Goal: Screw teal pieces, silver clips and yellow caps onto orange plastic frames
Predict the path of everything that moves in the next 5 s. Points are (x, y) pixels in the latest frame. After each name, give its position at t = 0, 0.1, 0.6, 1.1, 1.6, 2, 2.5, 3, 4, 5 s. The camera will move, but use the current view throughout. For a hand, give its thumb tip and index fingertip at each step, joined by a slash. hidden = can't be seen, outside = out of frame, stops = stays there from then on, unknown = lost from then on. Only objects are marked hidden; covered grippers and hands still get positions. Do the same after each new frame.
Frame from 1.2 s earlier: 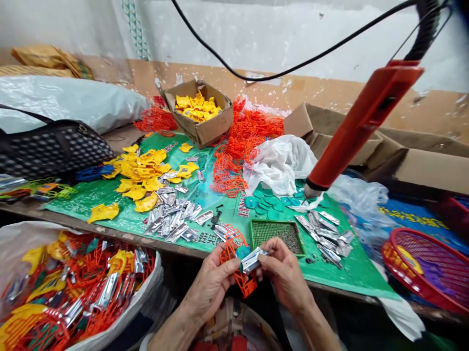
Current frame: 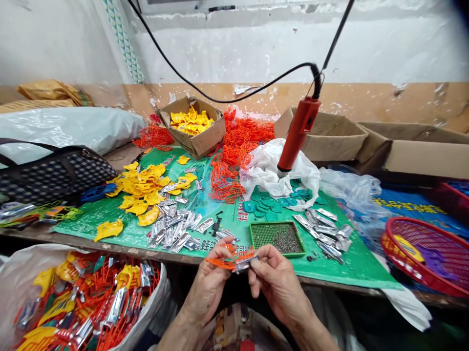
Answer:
orange plastic frame with teal piece: (230, 260) (229, 256) (238, 249) (242, 253) (243, 257) (240, 258) (242, 250) (239, 248) (245, 277) (234, 278)
silver clip: (245, 262) (243, 262) (240, 265) (245, 275) hidden hidden hidden hidden (245, 297) (231, 270)
left hand: (233, 269)/(230, 259) (225, 263)/(222, 241) (238, 269)/(249, 263) (240, 279)/(250, 276) (233, 286)/(252, 278) (230, 284)/(250, 278) (228, 275)/(235, 262) (226, 272)/(231, 270) (243, 305)/(248, 323) (238, 275)/(244, 271)
right hand: (253, 259)/(255, 259) (251, 258)/(254, 259) (248, 269)/(251, 268) (253, 280)/(253, 277) (255, 288)/(255, 284) (254, 282)/(248, 268) (253, 276)/(246, 266) (252, 273)/(244, 262) (242, 298)/(249, 305) (282, 159)/(290, 144)

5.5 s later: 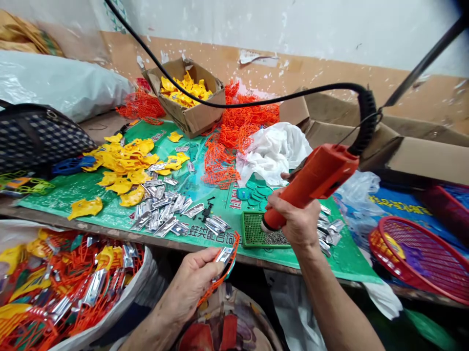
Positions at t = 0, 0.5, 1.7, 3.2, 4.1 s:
orange plastic frame with teal piece: (224, 270) (226, 259) (231, 253) (228, 259) (232, 248)
silver clip: (223, 257) (225, 250) (231, 249) (230, 250) (230, 239)
red electric screwdriver: (309, 185) (302, 190) (353, 184) (326, 206) (320, 203)
left hand: (229, 263)/(237, 254) (231, 256)/(238, 248) (237, 256)/(243, 245) (238, 258)/(244, 249) (236, 240)/(237, 237)
right hand: (269, 197)/(277, 194) (266, 200)/(271, 201) (286, 200)/(299, 182) (246, 226)/(254, 209) (275, 212)/(283, 211)

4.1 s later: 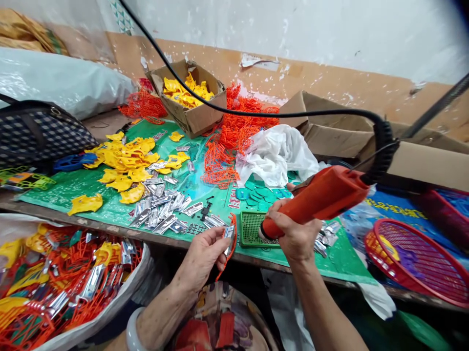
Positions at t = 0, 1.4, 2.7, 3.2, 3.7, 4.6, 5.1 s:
orange plastic frame with teal piece: (230, 246) (226, 251) hidden (231, 244) (212, 270) (194, 243) (192, 237)
silver clip: (228, 237) (229, 243) hidden (227, 240) (210, 248) hidden hidden
red electric screwdriver: (315, 201) (330, 186) (287, 195) (318, 195) (324, 164) (310, 124) (310, 124)
left hand: (234, 238)/(235, 235) (236, 240)/(229, 246) unknown
right hand: (272, 211)/(281, 210) (261, 215)/(272, 200) (220, 225)/(226, 217) (263, 203)/(288, 183) (275, 199)/(350, 172) (201, 205)/(196, 207) (206, 236)/(206, 225)

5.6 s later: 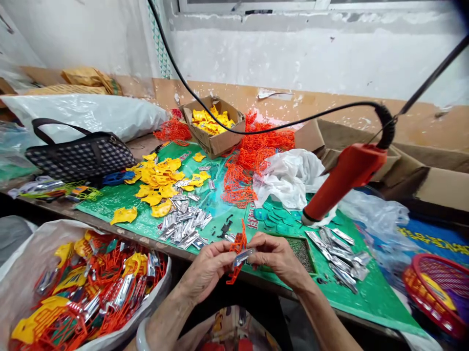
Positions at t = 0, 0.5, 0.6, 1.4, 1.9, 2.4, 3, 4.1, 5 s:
orange plastic frame with teal piece: (239, 253) (246, 254) (250, 247) (250, 243) (261, 244) (268, 251) (273, 252) (273, 249) (269, 247)
silver clip: (243, 257) (242, 276) (243, 273) (255, 257) (267, 263) hidden hidden hidden (271, 264)
left hand: (240, 256)/(240, 253) (248, 260)/(254, 270) (250, 266)/(258, 272) (249, 266)/(264, 258) (261, 269)/(270, 264) (258, 275)/(276, 267) (263, 279)/(277, 270) (253, 266)/(263, 256) (256, 261)/(267, 250)
right hand: (248, 259)/(247, 254) (249, 271)/(247, 267) (253, 269)/(252, 272) (254, 260)/(258, 255) (266, 268)/(264, 268) (278, 277)/(272, 273) (276, 279)/(272, 272) (275, 272)/(276, 261) (274, 271)/(274, 262)

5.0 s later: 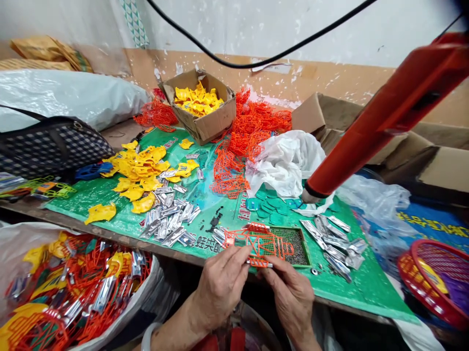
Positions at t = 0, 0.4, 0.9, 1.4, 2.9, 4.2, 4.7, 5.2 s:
orange plastic frame with teal piece: (259, 245) (246, 272) (239, 279) (239, 284) (239, 278) stops
silver clip: (260, 264) (251, 289) (241, 267) (242, 270) (242, 262) stops
red electric screwdriver: (381, 122) (381, 122) (381, 122) (381, 122) (315, 214) (323, 216) (321, 216) (315, 217)
left hand: (243, 262)/(255, 250) (235, 300)/(235, 312) (251, 268)/(250, 274) (251, 275)/(252, 274) (251, 270)/(255, 263) stops
right hand: (264, 270)/(263, 261) (249, 298)/(249, 300) (342, 236)/(363, 220) (328, 151)/(346, 113) (275, 224)/(281, 217) (276, 226)/(283, 224) (274, 228)/(280, 229) (269, 229)/(275, 228)

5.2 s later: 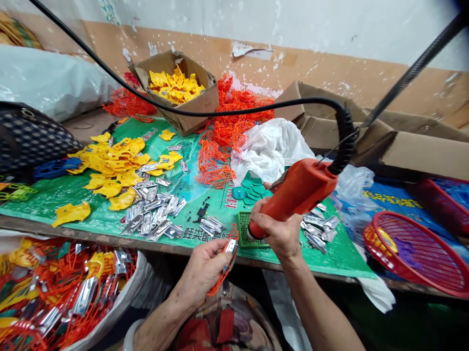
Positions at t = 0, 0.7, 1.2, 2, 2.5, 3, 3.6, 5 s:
orange plastic frame with teal piece: (226, 263) (228, 263) (230, 257) (233, 247) hidden hidden (229, 249) (231, 252)
silver clip: (230, 248) (232, 249) (234, 242) (239, 230) hidden hidden (232, 245) (236, 231)
red electric screwdriver: (292, 197) (343, 183) (330, 183) (349, 173) (335, 177) (336, 177) (347, 179) (358, 182)
right hand: (253, 213)/(258, 212) (271, 209)/(279, 194) (258, 213)/(263, 207) (276, 198)/(283, 193) (278, 195)/(284, 188) (279, 198)/(282, 192) (274, 207)/(283, 186) (277, 215)/(288, 171)

